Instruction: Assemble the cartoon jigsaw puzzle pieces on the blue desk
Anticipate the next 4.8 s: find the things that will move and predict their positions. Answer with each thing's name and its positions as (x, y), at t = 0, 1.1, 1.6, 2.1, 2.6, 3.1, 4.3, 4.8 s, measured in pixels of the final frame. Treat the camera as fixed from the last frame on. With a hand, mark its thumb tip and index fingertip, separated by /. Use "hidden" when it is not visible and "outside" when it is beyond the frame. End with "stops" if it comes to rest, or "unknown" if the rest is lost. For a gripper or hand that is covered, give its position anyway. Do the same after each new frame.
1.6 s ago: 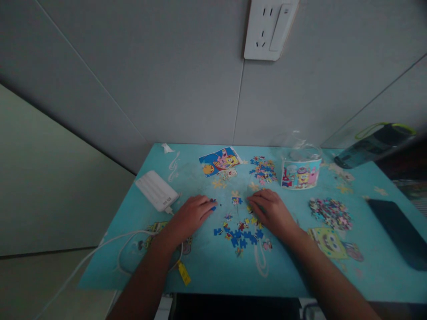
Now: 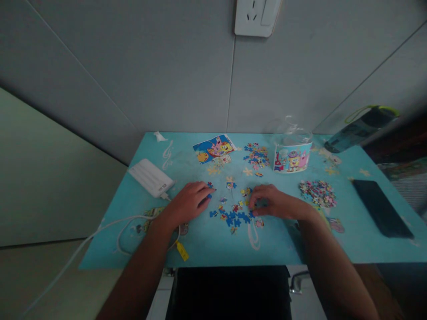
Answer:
blue multicolored puzzle piece: (252, 214) (247, 190) (230, 196) (230, 194) (229, 185) (239, 182) stops
blue puzzle piece: (209, 196) (223, 200) (225, 197) (225, 195) (220, 187) (208, 198) stops
blue puzzle piece: (209, 185) (209, 185) (209, 185) (209, 185) (209, 185) (209, 185) (204, 183) (201, 179)
left hand: (209, 199)/(216, 191) (224, 205)/(226, 199) (228, 203)/(225, 199) (225, 200)/(227, 193) (216, 191)/(219, 185) (213, 188)/(215, 183) (202, 183)/(205, 183) (200, 181)/(203, 177)
right hand: (254, 214)/(253, 210) (249, 193)/(248, 193) (231, 198)/(229, 191) (233, 195)/(230, 192) (239, 193)/(229, 187) (247, 191)/(239, 184) (246, 193)/(238, 188) (247, 193)/(239, 189)

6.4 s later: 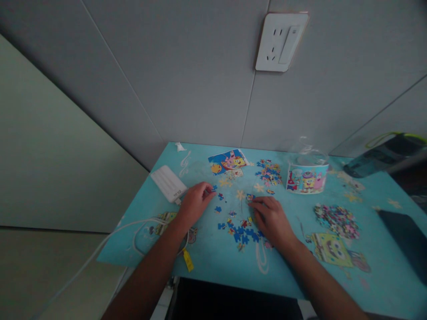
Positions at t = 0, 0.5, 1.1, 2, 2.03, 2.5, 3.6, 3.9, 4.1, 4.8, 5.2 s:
blue puzzle piece: (215, 188) (217, 188) (221, 190) (231, 195) (231, 195) stops
blue puzzle piece: (222, 226) (222, 226) (222, 226) (222, 226) (222, 226) (222, 226) (222, 227) (222, 229) (228, 216) (233, 195) (232, 195)
left hand: (215, 194)/(212, 191) (218, 195)/(214, 193) (219, 197)/(219, 192) (229, 196)/(237, 193) (229, 196)/(237, 193) (226, 195)/(235, 188) (224, 201)/(225, 201) (222, 201)/(231, 196) (221, 203)/(232, 198) (225, 207)/(232, 203) (224, 206)/(232, 203)
right hand: (256, 211)/(248, 205) (255, 211)/(248, 205) (255, 211)/(247, 206) (256, 211)/(248, 206) (256, 210)/(248, 205) (257, 210)/(249, 205) (224, 230)/(223, 230) (225, 232)/(219, 229) (231, 217)/(228, 219) (239, 192)/(238, 195) (236, 192)/(237, 196)

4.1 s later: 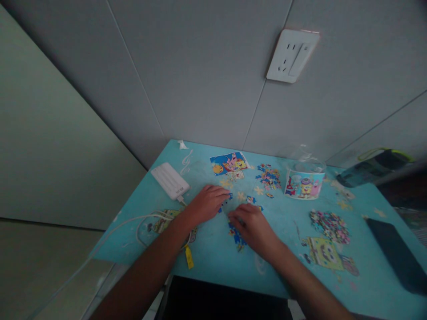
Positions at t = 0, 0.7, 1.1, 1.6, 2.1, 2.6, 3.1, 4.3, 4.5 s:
blue puzzle piece: (230, 196) (229, 198) (229, 197) (229, 197) (231, 197) (233, 197) (231, 196) (232, 197) (226, 188)
blue puzzle piece: (229, 217) (234, 196) stops
left hand: (222, 203)/(233, 199) (226, 207)/(232, 204) (225, 207)/(232, 204) (225, 206)/(232, 203) (225, 206)/(234, 202) (223, 206)/(234, 201) (223, 207)/(234, 202) (232, 196)/(235, 197) (224, 190)/(226, 191)
right hand: (232, 218)/(228, 219) (240, 194)/(238, 196) (237, 194)/(237, 198) (239, 194)/(240, 198) (237, 195)/(240, 200) (245, 202)/(241, 200) (236, 202)/(236, 201) (236, 199)/(233, 194) (239, 199)/(235, 194)

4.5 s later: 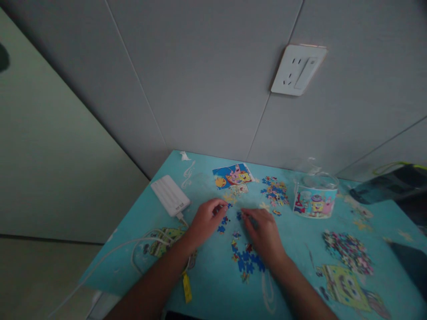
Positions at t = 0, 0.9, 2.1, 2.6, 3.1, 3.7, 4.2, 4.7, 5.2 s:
blue puzzle piece: (229, 205) (235, 214) (234, 213) (234, 215) (229, 215) (227, 218) (228, 222) hidden hidden
blue puzzle piece: hidden hidden hidden hidden (262, 265) (262, 265) (263, 268) (247, 235) (252, 252)
left hand: (227, 207)/(229, 208) (233, 215)/(236, 214) (233, 216)/(237, 213) (232, 218)/(234, 214) (225, 218)/(229, 215) (223, 219)/(225, 218) (224, 221)/(226, 221) (241, 238)/(246, 226) (235, 219)/(242, 215)
right hand: (243, 217)/(239, 212) (245, 214)/(241, 213) (242, 215)/(239, 213) (257, 213)/(252, 210) (264, 221)/(259, 218) (279, 248)/(273, 247) (267, 273)/(261, 264) (252, 236)/(249, 234) (255, 250)/(253, 251)

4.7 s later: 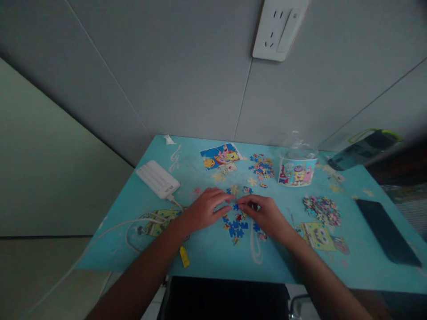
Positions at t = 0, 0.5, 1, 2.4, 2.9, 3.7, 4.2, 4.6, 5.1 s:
blue puzzle piece: (236, 206) (241, 220) hidden hidden hidden hidden hidden hidden hidden
blue puzzle piece: hidden (234, 233) (233, 231) (220, 189) stops
blue puzzle piece: hidden hidden hidden (232, 235) (232, 235) (238, 212) (223, 188) (210, 182) (212, 187)
left hand: (231, 209)/(235, 199) (224, 194)/(230, 190) (220, 192)/(223, 189) (209, 185)/(212, 181) (209, 186)/(212, 182) (230, 212)/(232, 210) (222, 192)/(223, 187) (209, 186)/(212, 181) (208, 188)/(212, 186)
right hand: (240, 207)/(237, 206) (244, 218)/(242, 219) (237, 236)/(232, 231) (223, 193)/(221, 188) (238, 239)/(234, 232) (242, 214)/(238, 213) (225, 189)/(225, 187) (229, 187)/(226, 185) (222, 192)/(221, 188)

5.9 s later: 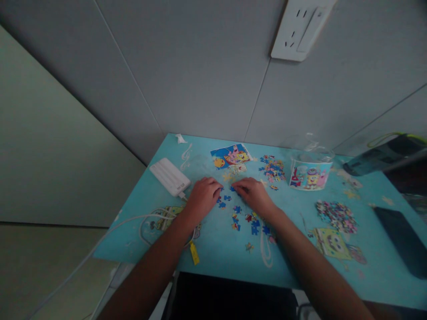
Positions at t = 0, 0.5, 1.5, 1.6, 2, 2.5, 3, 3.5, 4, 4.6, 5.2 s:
blue puzzle piece: (227, 197) (227, 197) (230, 197) (229, 197) (230, 198) (228, 191) (228, 191) (240, 192) hidden hidden hidden
blue puzzle piece: hidden hidden hidden hidden hidden hidden hidden (236, 201) (234, 200) (228, 191) (228, 190)
right hand: (237, 188)/(231, 188) (246, 189)/(241, 188) (231, 201)/(234, 199) (233, 200)/(233, 199) (235, 201)/(229, 196) (232, 194)/(230, 189) (231, 194)/(229, 190) (248, 192)/(244, 191) (235, 197)/(237, 196) (229, 194)/(231, 194) (228, 194)/(231, 194)

